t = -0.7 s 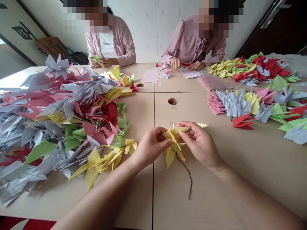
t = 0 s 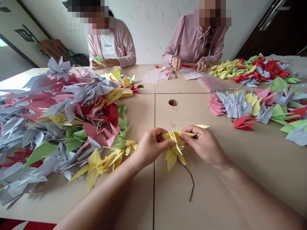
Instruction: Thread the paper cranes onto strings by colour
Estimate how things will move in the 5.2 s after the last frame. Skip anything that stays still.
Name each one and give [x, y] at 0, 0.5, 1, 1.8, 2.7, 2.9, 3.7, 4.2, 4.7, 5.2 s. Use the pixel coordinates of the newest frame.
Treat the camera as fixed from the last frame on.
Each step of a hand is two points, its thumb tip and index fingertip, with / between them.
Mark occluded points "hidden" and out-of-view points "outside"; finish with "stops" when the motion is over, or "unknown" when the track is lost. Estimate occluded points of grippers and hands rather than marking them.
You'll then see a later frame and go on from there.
left hand: [177, 141]/[171, 139] [171, 139]/[171, 141] [166, 141]/[172, 141] [178, 145]/[168, 146] [177, 147]/[171, 145] [177, 149]/[170, 147] [176, 140]/[170, 147] [172, 135]/[168, 143] [168, 128]/[168, 131] [170, 134]/[168, 131]
right hand: [178, 134]/[178, 135] [186, 133]/[180, 128] [181, 139]/[172, 134] [177, 143]/[178, 146] [177, 143]/[177, 145] [177, 145]/[177, 146] [178, 140]/[184, 147] [178, 136]/[180, 143] [182, 131]/[184, 139] [185, 128]/[183, 131]

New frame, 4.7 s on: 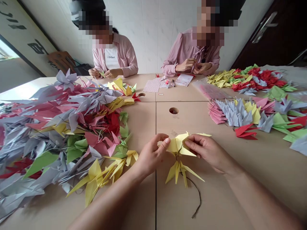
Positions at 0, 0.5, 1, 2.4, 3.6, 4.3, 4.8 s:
string of yellow paper cranes: [178, 157] [177, 153] [178, 145] [173, 162] [183, 172] [185, 175] [185, 175]
left hand: [170, 138]/[170, 140] [172, 144]/[170, 140] [167, 138]/[165, 134] [166, 135]/[170, 143] [172, 151]/[172, 143] [179, 148]/[178, 147] [181, 152]/[178, 144]
right hand: [184, 141]/[186, 149] [187, 138]/[185, 141] [190, 133]/[189, 137] [181, 149]/[180, 152] [180, 144]/[180, 146] [177, 149]/[176, 154] [181, 145]/[179, 154]

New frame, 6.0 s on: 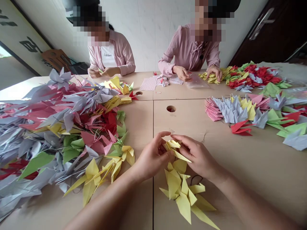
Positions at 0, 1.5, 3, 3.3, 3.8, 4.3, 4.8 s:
string of yellow paper cranes: [179, 175] [176, 174] [177, 171] [175, 170] [173, 169] stops
left hand: [174, 151]/[172, 135] [175, 146]/[173, 138] [166, 138]/[161, 133] [171, 140]/[169, 142] [168, 137]/[168, 142] [167, 137]/[166, 140] [166, 141]/[166, 129]
right hand: [179, 146]/[169, 138] [175, 147]/[176, 153] [179, 137]/[181, 142] [177, 139]/[179, 144] [172, 146]/[173, 151] stops

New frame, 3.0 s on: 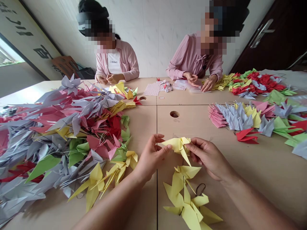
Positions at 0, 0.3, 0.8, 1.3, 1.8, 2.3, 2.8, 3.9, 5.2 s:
string of yellow paper cranes: [183, 179] [181, 178] [179, 176] [177, 174] [178, 177] [177, 176] [176, 175] [178, 175] [178, 178]
left hand: [171, 145]/[165, 139] [176, 146]/[174, 148] [173, 144]/[173, 148] [172, 143]/[171, 146] [171, 147]/[170, 135] [180, 153]/[178, 144] [174, 147]/[173, 141] [174, 152]/[170, 140] [178, 149]/[170, 145]
right hand: [184, 144]/[186, 149] [183, 145]/[184, 151] [178, 152]/[178, 158] [177, 154]/[178, 159] [177, 154]/[178, 159] [179, 151]/[179, 160] [180, 150]/[179, 155] [178, 149]/[172, 143] [179, 150]/[174, 146]

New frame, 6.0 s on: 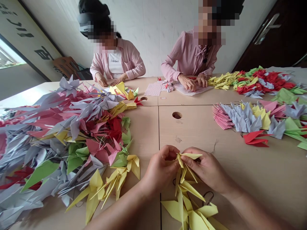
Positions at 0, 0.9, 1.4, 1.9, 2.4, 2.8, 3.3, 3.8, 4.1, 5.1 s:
left hand: [186, 159]/[180, 155] [174, 156]/[175, 148] [181, 156]/[178, 149] [181, 156]/[178, 150] [182, 155]/[180, 152] [182, 158]/[180, 148] [182, 153]/[177, 151] [184, 157]/[180, 149] [180, 153]/[176, 148] [171, 145]/[165, 143]
right hand: [182, 158]/[180, 161] [182, 154]/[181, 158] [184, 152]/[184, 140] [185, 155]/[178, 152] [182, 158]/[186, 167] [182, 155]/[186, 163] [181, 161]/[182, 167] [183, 154]/[186, 162] [183, 155]/[190, 164] [186, 150]/[190, 158]

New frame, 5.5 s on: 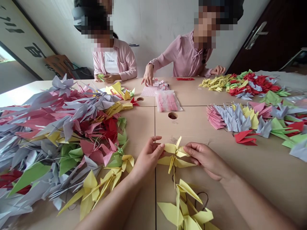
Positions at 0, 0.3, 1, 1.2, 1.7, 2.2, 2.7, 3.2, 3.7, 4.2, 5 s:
left hand: [165, 143]/[162, 139] [169, 163]/[168, 140] [169, 156]/[161, 137] [169, 157]/[167, 140] [170, 161]/[172, 145] [175, 158]/[170, 148] [172, 153]/[168, 145] [170, 152]/[172, 144] [170, 151]/[171, 149] [175, 153]/[169, 152] [180, 158]/[173, 155]
right hand: [182, 147]/[183, 154] [184, 144]/[184, 150] [183, 150]/[181, 154] [181, 156]/[179, 160] [177, 158]/[177, 163] [177, 157]/[180, 165] [178, 155]/[179, 160] [178, 155]/[177, 157] [179, 150]/[178, 150] [176, 156]/[177, 163] [177, 156]/[179, 164]

